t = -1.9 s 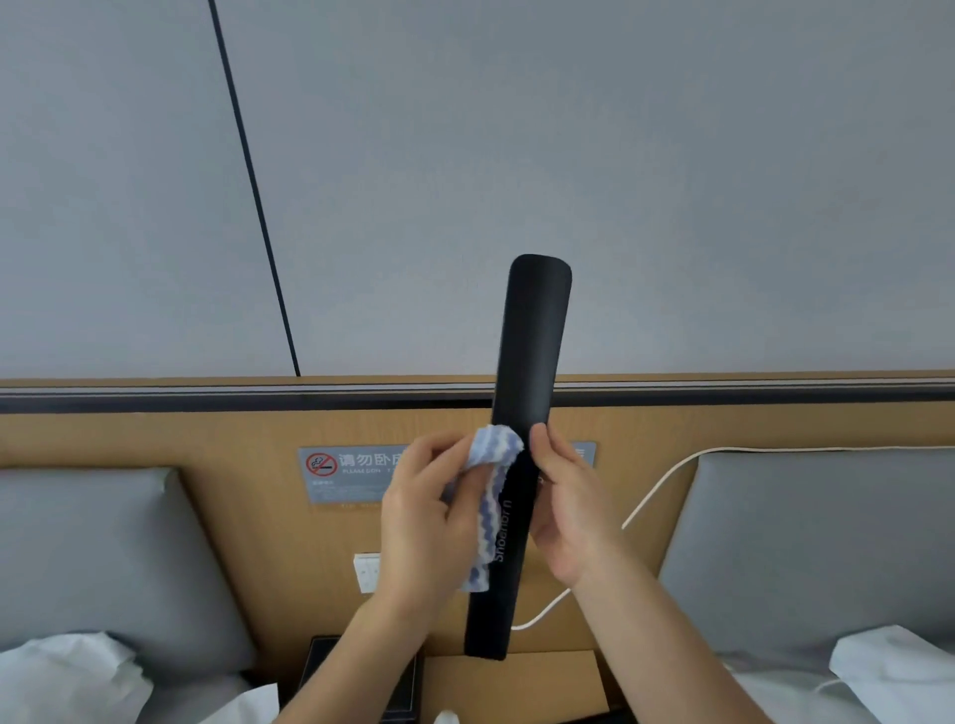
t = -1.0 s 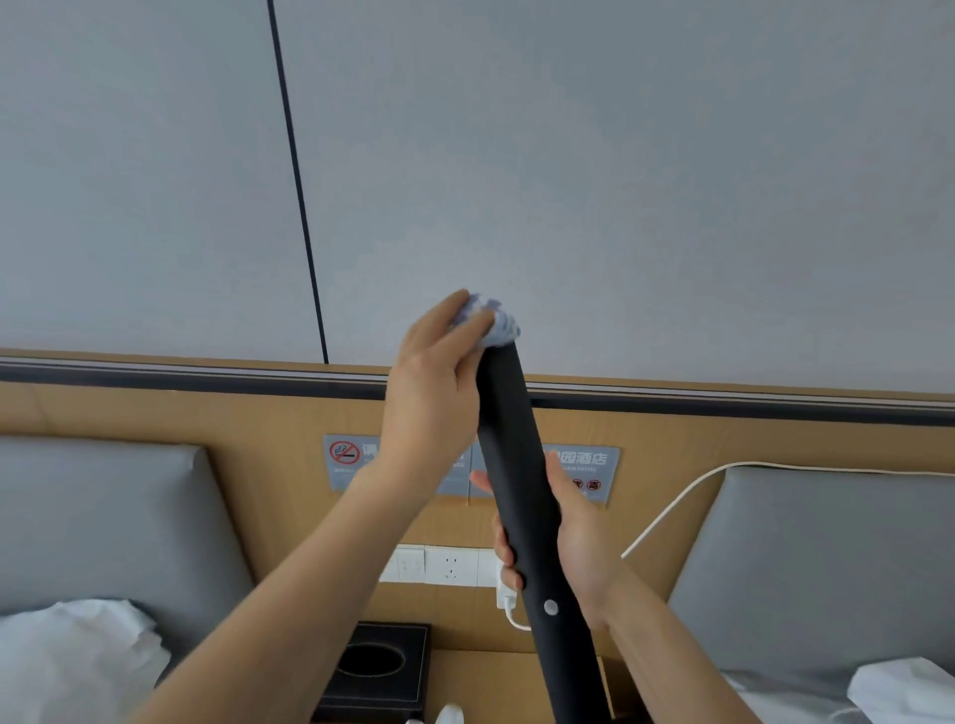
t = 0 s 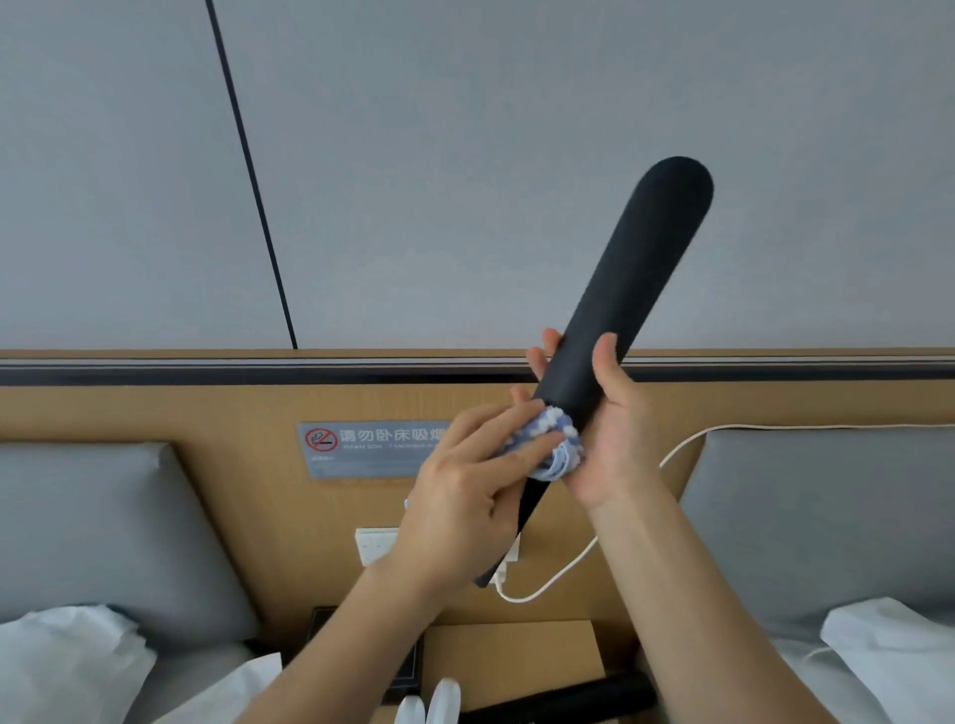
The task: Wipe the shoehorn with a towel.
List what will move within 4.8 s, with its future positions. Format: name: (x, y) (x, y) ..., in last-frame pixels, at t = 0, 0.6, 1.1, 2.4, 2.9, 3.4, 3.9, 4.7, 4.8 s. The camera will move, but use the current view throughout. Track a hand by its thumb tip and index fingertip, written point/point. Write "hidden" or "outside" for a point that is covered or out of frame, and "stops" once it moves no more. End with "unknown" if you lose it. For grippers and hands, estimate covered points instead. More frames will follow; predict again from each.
blue and white striped towel: (549, 443) (532, 484) (534, 483) (532, 424) (470, 525) (463, 647) (456, 714) outside outside
long black shoehorn: (585, 366) (593, 364) (594, 363) (525, 447) (646, 442) (559, 547) (520, 646) (518, 669) (517, 671)
left hand: (523, 461)/(553, 430) (500, 495)/(540, 469) (510, 500)/(543, 459) (511, 441)/(531, 412) (447, 549)/(466, 519) (471, 607)/(477, 583) (459, 681)/(465, 666) (444, 705)/(451, 693) (448, 701)/(455, 688)
right hand: (601, 335)/(550, 343) (603, 349)/(557, 342) (563, 357)/(560, 365) (548, 399)/(489, 405) (649, 415)/(640, 398) (540, 570)/(556, 563) (521, 689)/(530, 648) outside/(521, 723) outside

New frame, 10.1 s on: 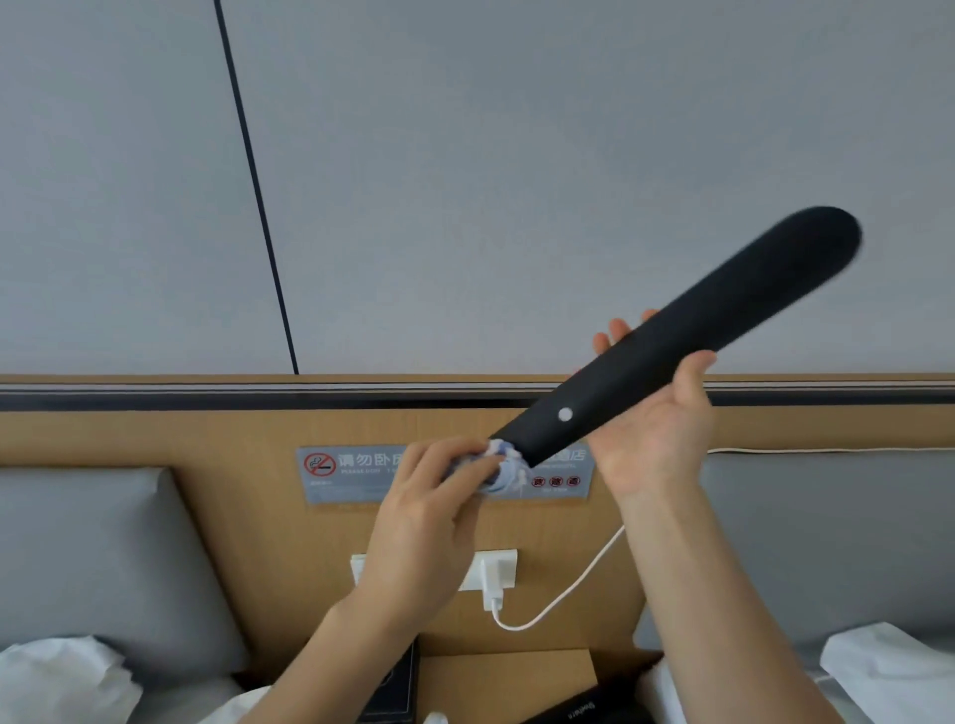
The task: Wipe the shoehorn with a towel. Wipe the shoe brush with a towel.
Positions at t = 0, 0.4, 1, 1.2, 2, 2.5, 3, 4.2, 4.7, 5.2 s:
blue and white striped towel: (504, 467) (502, 483) (498, 505) (460, 543) outside outside outside (481, 534) (413, 525) (514, 538)
long black shoehorn: hidden hidden (603, 422) (586, 432) outside outside (524, 705) stops
white shoe brush: hidden hidden hidden hidden outside outside outside (472, 506) (476, 481) (520, 509)

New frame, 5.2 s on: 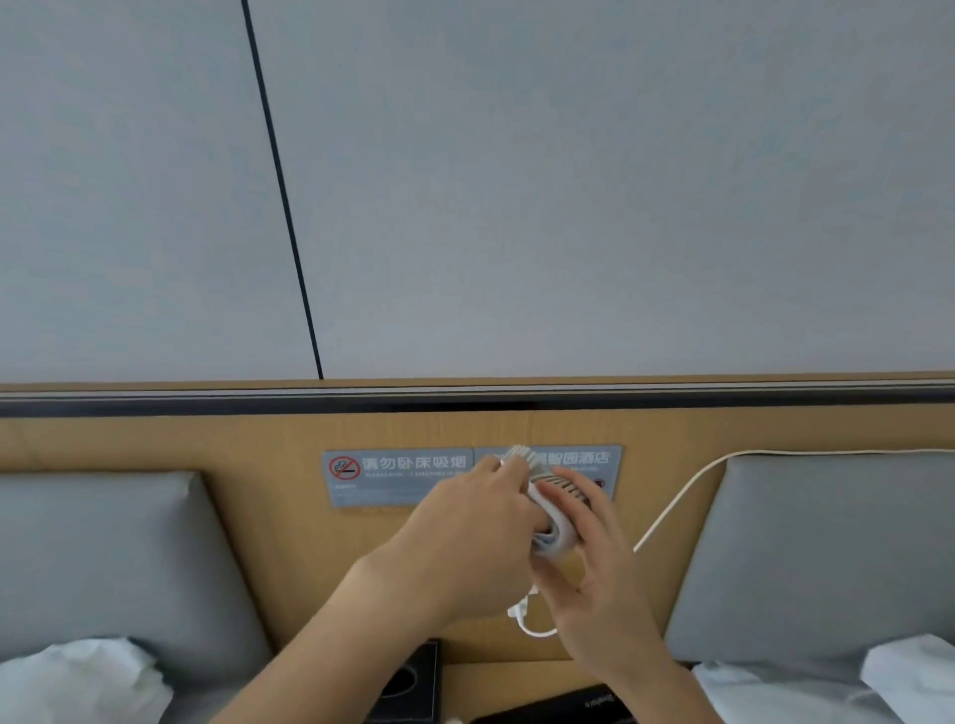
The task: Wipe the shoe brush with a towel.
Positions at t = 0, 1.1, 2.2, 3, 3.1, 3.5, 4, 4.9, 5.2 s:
blue and white striped towel: (543, 537) (587, 544) (455, 642) outside outside outside outside (469, 622) (503, 674)
white shoe brush: (552, 505) (549, 504) (513, 628) outside outside outside stops
white shoe brush: outside outside outside outside outside outside outside (496, 677) (527, 668)
left hand: (540, 516)/(563, 509) (569, 572)/(600, 525) (475, 621)/(453, 577) outside outside outside outside (462, 644)/(484, 649) (499, 698)/(534, 690)
right hand: (500, 547)/(520, 482) (612, 530)/(535, 509) (509, 609)/(502, 609) outside outside outside outside (481, 636)/(478, 619) (508, 626)/(499, 619)

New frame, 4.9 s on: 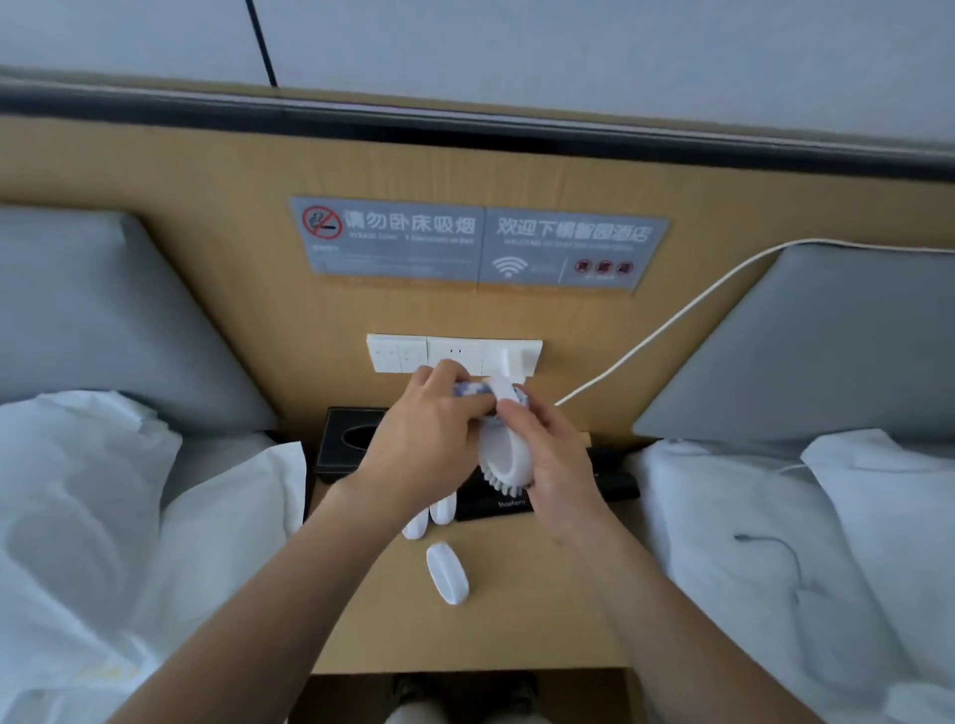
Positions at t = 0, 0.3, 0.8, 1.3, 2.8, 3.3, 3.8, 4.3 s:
blue and white striped towel: (477, 391) (515, 438) (508, 420) (520, 353) (552, 423) (558, 322) (524, 369) (510, 383)
white shoe brush: (504, 440) (540, 435) (540, 413) (517, 445) (581, 404) (553, 428) (594, 387) (548, 385)
left hand: (472, 410)/(491, 416) (510, 459)/(544, 453) (510, 423)/(531, 422) (491, 347)/(516, 325) (553, 418)/(567, 400) (538, 346)/(552, 321) (531, 361)/(530, 330) (517, 401)/(521, 351)
right hand: (492, 404)/(486, 389) (525, 396)/(511, 390) (562, 368)/(510, 363) (546, 369)/(514, 364) (608, 341)/(602, 340) (581, 355)/(562, 347) (652, 350)/(597, 343) (574, 371)/(571, 360)

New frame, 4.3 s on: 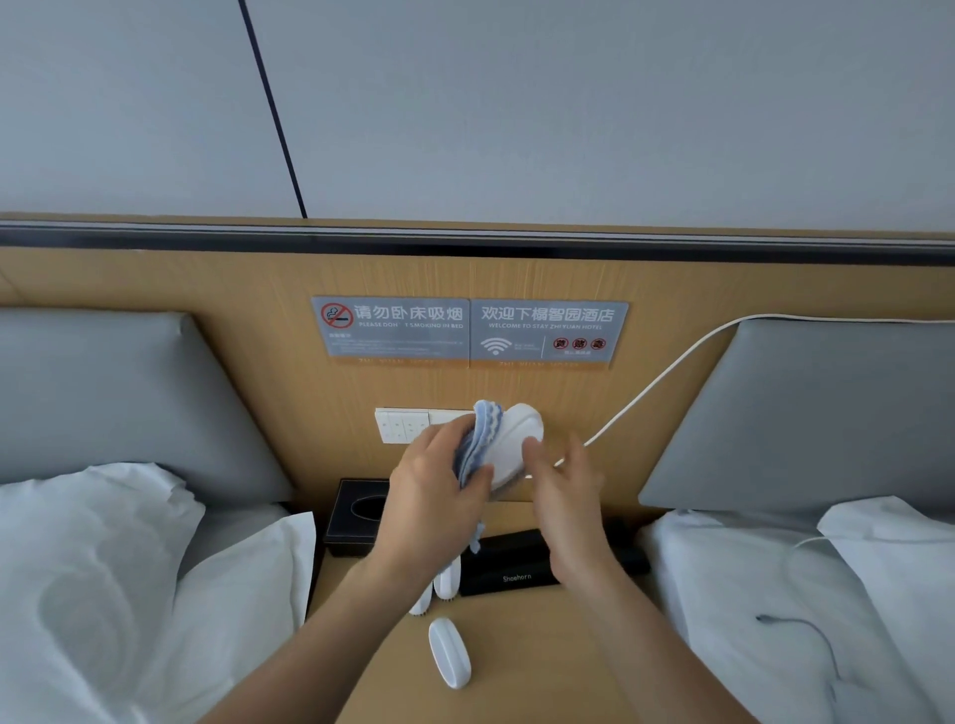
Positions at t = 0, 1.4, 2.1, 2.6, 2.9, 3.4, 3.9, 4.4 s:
blue and white striped towel: (477, 445) (412, 629) (364, 619) (427, 474) (448, 463) (450, 523) (461, 426) (540, 480)
white shoe brush: (510, 446) (508, 650) (513, 657) stops
white shoe brush: (446, 578) (446, 578) (443, 557) (448, 502) (473, 500) (498, 485) (472, 501) (462, 463)
left hand: (484, 460)/(486, 417) (419, 595)/(418, 597) (370, 587)/(373, 586) (424, 491)/(438, 495) (446, 482)/(468, 486) (481, 478)/(503, 476) (436, 427)/(456, 408) (531, 503)/(552, 489)
right hand: (537, 435)/(538, 426) (515, 637)/(517, 630) (435, 553)/(443, 576) (436, 486)/(456, 484) (470, 478)/(463, 470) (501, 446)/(471, 462) (500, 441)/(456, 467) (593, 444)/(508, 453)

